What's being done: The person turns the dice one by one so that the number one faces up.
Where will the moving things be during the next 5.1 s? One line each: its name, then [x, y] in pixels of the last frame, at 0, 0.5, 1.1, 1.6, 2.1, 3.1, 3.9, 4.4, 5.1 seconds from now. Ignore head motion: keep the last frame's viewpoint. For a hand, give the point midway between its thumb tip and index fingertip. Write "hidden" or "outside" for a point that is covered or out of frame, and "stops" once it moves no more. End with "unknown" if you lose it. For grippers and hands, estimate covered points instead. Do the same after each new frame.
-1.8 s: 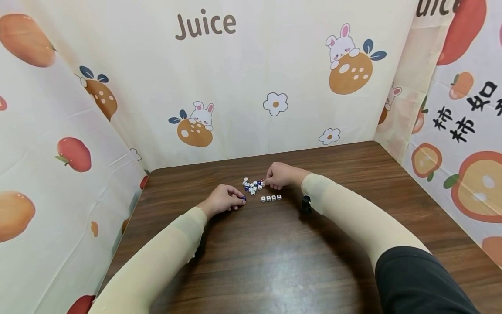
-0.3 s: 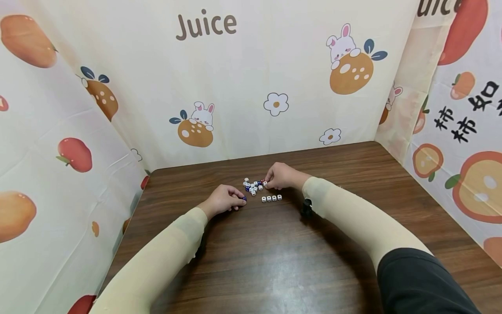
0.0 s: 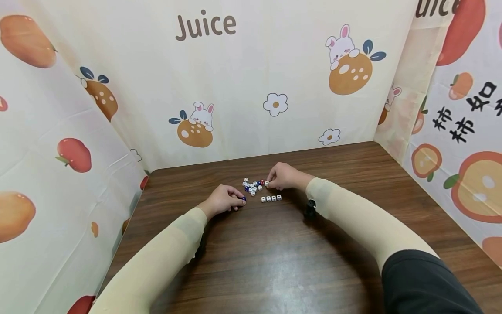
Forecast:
white die: [267, 183] [279, 188] [285, 196] stops
right hand: [269, 188] [282, 191] [287, 200] [287, 201] [288, 201] [288, 201] [271, 188] stops

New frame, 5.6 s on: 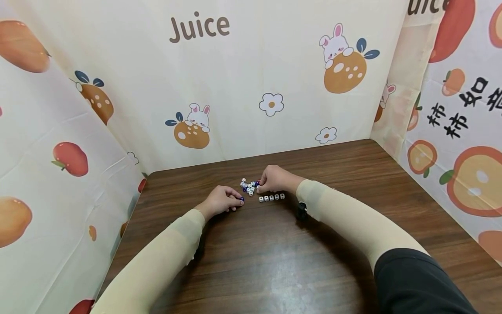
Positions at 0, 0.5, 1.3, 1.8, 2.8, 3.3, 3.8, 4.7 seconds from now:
white die: [258, 188] [264, 185] [287, 190] [288, 194] stops
right hand: [260, 193] [267, 189] [290, 194] [291, 198] stops

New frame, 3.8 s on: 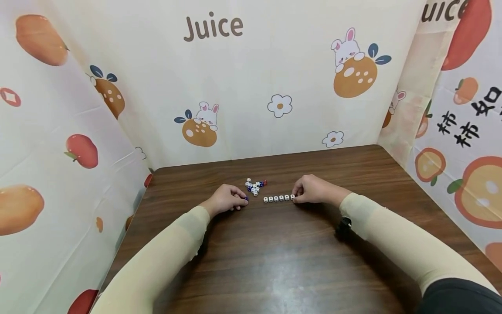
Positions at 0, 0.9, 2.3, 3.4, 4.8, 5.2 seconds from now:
right hand: [295, 201] [297, 200] [269, 183] [271, 184] stops

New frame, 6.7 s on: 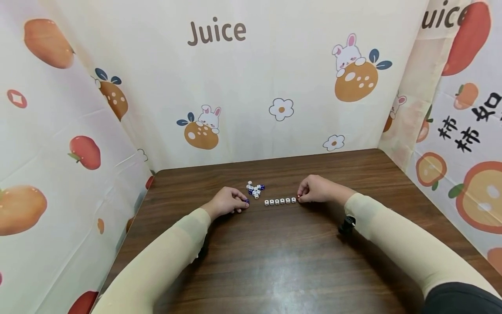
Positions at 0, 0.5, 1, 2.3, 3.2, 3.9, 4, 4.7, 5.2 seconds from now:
right hand: [301, 201] [301, 203] [300, 203] [297, 188] [266, 187] [268, 188] stops

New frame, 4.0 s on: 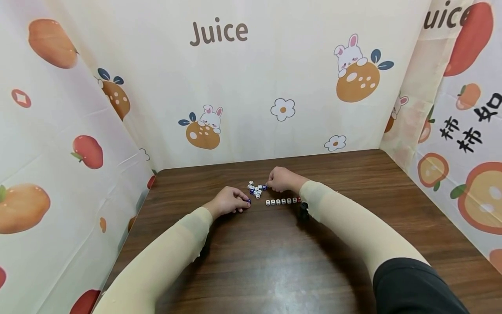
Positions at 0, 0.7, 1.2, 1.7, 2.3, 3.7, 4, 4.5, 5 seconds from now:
blue die: [264, 188] [265, 187] [265, 188] [264, 188] [264, 188] [267, 186] [272, 183] [291, 180] [305, 188]
right hand: [269, 188] [270, 189] [269, 191] [268, 191] [268, 191] [268, 191] [273, 189] [293, 185] [307, 194]

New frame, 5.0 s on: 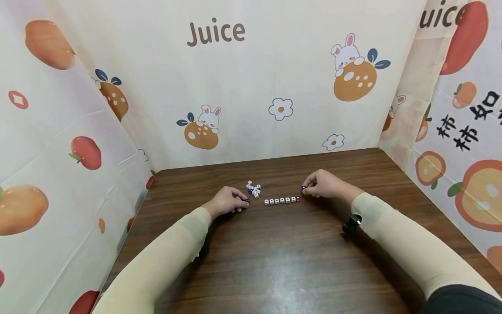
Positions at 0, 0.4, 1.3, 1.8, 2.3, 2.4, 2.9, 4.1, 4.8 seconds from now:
blue die: [304, 188] [300, 193] [302, 198] [302, 198] [301, 198] [301, 198] [302, 199] hidden hidden
right hand: [305, 193] [304, 199] [306, 201] [302, 203] [298, 202] [298, 202] [298, 195] [265, 186] [264, 187]

